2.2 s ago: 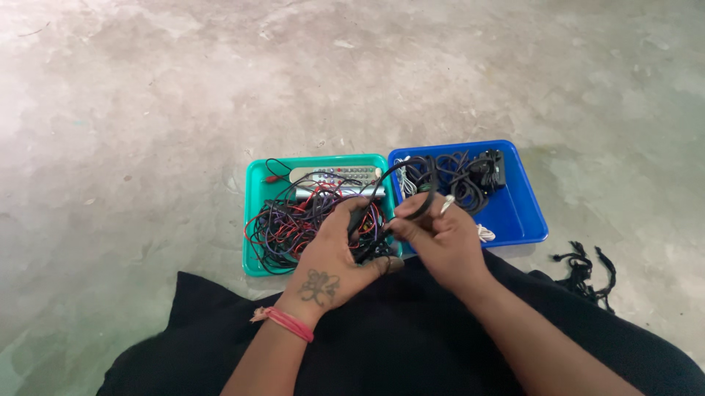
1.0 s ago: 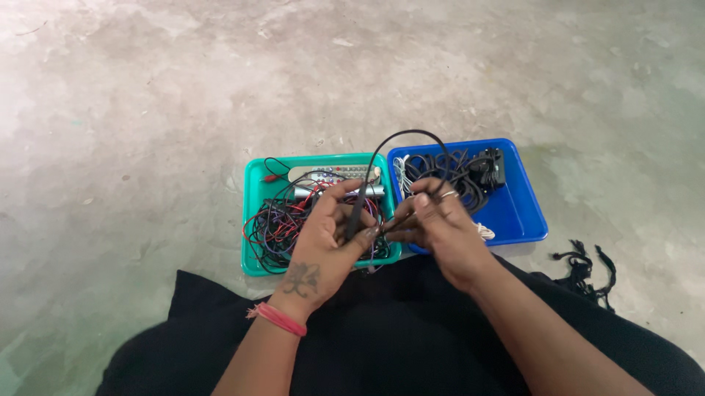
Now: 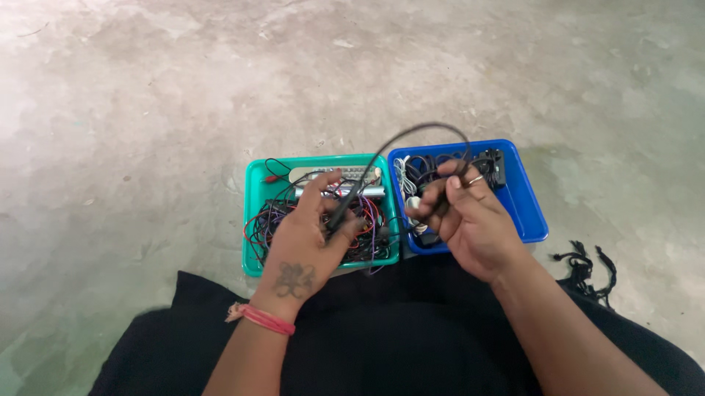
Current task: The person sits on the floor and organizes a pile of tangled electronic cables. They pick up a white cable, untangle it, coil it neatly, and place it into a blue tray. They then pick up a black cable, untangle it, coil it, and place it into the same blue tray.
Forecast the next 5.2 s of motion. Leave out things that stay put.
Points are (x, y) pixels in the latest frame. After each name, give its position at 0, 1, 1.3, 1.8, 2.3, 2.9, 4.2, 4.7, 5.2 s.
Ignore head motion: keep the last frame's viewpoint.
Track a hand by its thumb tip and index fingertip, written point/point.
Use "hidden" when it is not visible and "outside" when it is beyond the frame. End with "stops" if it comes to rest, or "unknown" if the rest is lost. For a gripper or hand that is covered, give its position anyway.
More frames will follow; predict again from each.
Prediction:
black neckband earphone cable: (432, 125) (423, 139) (456, 129) (449, 124) (453, 136) (442, 143) (461, 180) (448, 178) (447, 180)
left hand: (354, 227)/(339, 181) (328, 193)/(334, 173) (325, 191)/(330, 176) (370, 228)/(358, 192) (374, 240)/(366, 223) (377, 234)/(376, 225) (394, 248)/(387, 233) (388, 264)/(388, 251) (385, 271)/(387, 257)
right hand: (444, 181)/(433, 173) (437, 195)/(428, 201) (470, 171)/(461, 174) (460, 176)/(448, 181) (461, 177)/(448, 178) (413, 218)/(425, 203) (402, 222)/(403, 215) (393, 228)/(396, 213) (391, 231)/(399, 213)

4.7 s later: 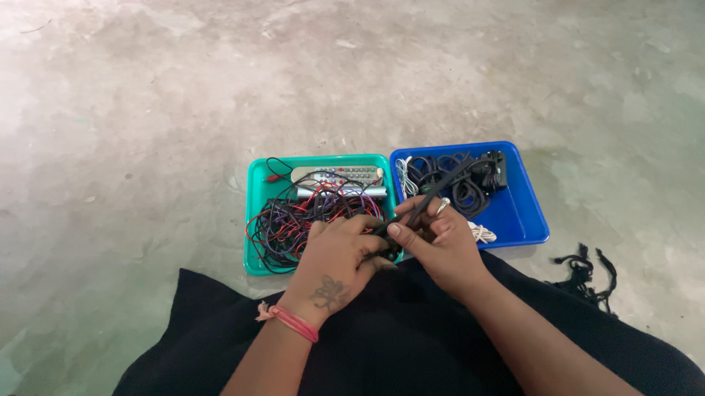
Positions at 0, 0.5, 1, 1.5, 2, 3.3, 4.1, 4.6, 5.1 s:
black neckband earphone cable: (449, 181) (448, 183) (434, 164) (453, 179) (459, 166) (381, 150) (394, 219) (381, 234) (386, 232)
left hand: (389, 266)/(389, 252) (386, 272)/(388, 258) (379, 264)/(371, 251) (380, 273)/(372, 261) (386, 260)/(380, 237) (392, 234)/(385, 236) (373, 222)/(373, 203) (368, 232)/(366, 227) (379, 228)/(372, 226)
right hand: (394, 230)/(397, 215) (392, 233)/(401, 215) (395, 246)/(395, 232) (395, 254)/(401, 242) (402, 231)/(407, 206) (400, 236)/(395, 226) (395, 239)/(401, 209) (392, 241)/(392, 227) (396, 238)/(397, 234)

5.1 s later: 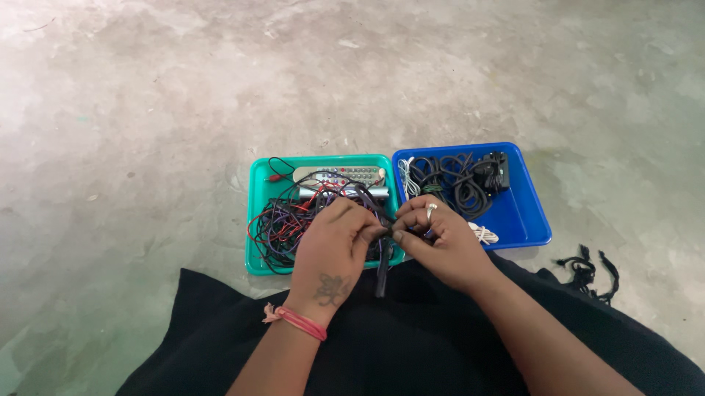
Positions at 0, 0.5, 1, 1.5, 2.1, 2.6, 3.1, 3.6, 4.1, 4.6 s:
black neckband earphone cable: (387, 231) (388, 226) (389, 230) (388, 229) (393, 225) (387, 177) (412, 153) (406, 123) (375, 125) (366, 135)
left hand: (380, 227)/(372, 224) (379, 235)/(374, 232) (389, 257)/(378, 250) (384, 250)/(386, 247) (397, 248)/(389, 238) (365, 236)/(354, 207) (368, 220)/(365, 210) (365, 214)/(381, 228) (352, 207)/(364, 207) (393, 232)/(385, 227)
right hand: (396, 237)/(397, 233) (401, 225)/(402, 233) (395, 229)/(400, 227) (396, 221)/(395, 226) (405, 213)/(400, 216) (428, 202)/(418, 194) (471, 230)/(460, 220) (440, 196)/(434, 193) (411, 209)/(399, 202) (391, 238)/(376, 202)

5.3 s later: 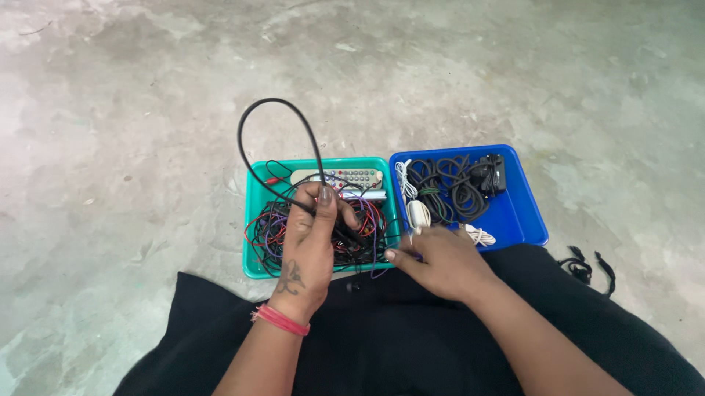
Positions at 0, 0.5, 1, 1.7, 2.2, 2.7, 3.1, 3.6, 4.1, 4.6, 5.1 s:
black neckband earphone cable: (270, 101) (346, 115) (384, 127) (353, 206) (355, 224) (367, 270) (378, 256) (379, 221) (380, 222) stops
left hand: (326, 189)/(339, 200) (363, 210)/(371, 200) (363, 210)/(387, 195) (333, 193)/(310, 166) (360, 234)/(341, 192) (376, 245)/(384, 264) (386, 257)/(393, 258) (382, 229)/(374, 259) (380, 246)/(389, 231) (380, 232)/(384, 227) (384, 239)/(380, 232)
right hand: (390, 258)/(402, 254) (385, 240)/(369, 228) (382, 241)/(368, 228) (372, 266)/(360, 234) (365, 292)/(339, 275) (379, 284)/(379, 259) (391, 268)/(394, 247) (391, 248)/(394, 226) (391, 239)/(382, 221) (396, 228)/(392, 224) (383, 239)/(377, 227)

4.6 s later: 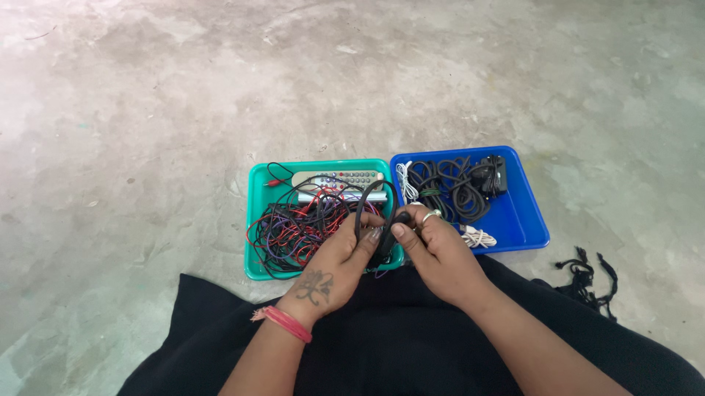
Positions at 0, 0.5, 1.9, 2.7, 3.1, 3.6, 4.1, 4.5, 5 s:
black neckband earphone cable: (383, 228) (383, 224) (382, 224) (387, 240) (387, 227) (389, 239) (382, 250) (384, 261) (404, 245)
left hand: (378, 232)/(382, 228) (382, 239)/(379, 232) (368, 221)/(377, 219) (383, 232)/(397, 213) (386, 238)/(389, 202) (399, 265)/(377, 205) (395, 267)/(390, 258) (382, 243)/(390, 279) (396, 266)/(388, 251)
right hand: (395, 228)/(391, 224) (382, 239)/(376, 227) (382, 243)/(372, 233) (391, 244)/(384, 241) (389, 242)/(392, 254) (397, 236)/(392, 220) (397, 244)/(382, 219) (401, 236)/(384, 221) (386, 247)/(380, 235)

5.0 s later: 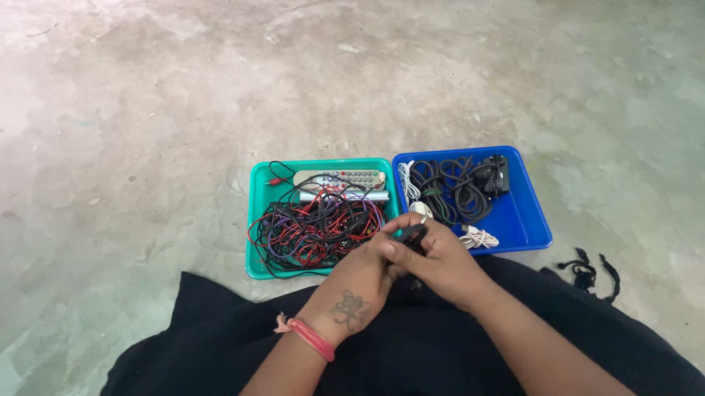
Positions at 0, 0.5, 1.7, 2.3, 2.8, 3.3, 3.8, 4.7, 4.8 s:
black neckband earphone cable: (407, 244) (408, 253) (370, 208) (366, 212) (408, 260) (405, 238) (394, 224) (399, 224) (402, 224)
left hand: (398, 266)/(391, 250) (405, 269)/(421, 284) (374, 220)/(378, 218) (368, 229)/(365, 222) (413, 277)/(391, 268) (411, 259)/(397, 245) (393, 247)/(403, 231) (380, 251)/(377, 219) (383, 250)/(381, 217)
right hand: (389, 246)/(382, 234) (407, 247)/(408, 255) (392, 243)/(393, 232) (408, 227)/(409, 220) (417, 243)/(417, 235) (417, 245)/(410, 240) (394, 243)/(408, 240) (391, 233)/(394, 260) (393, 228)/(386, 254)

